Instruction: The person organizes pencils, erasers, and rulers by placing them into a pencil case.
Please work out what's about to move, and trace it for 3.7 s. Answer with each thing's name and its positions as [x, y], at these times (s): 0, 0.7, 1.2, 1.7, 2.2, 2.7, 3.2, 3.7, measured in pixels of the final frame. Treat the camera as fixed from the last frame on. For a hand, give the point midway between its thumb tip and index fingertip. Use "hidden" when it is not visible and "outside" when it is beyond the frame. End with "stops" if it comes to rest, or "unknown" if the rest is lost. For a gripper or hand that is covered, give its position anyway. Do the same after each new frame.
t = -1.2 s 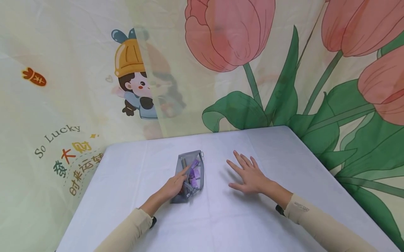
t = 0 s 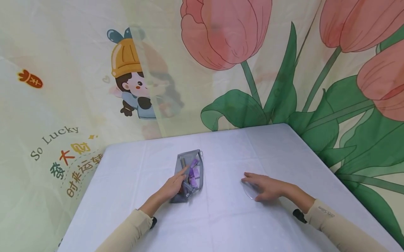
clear plastic protractor: [250, 189] [256, 191] [250, 187] [243, 173] [221, 171] [196, 170] [191, 173] [191, 178]
right hand: [247, 190] [255, 192] [254, 190] [235, 169] [219, 160] [199, 168] [191, 174] [190, 176]

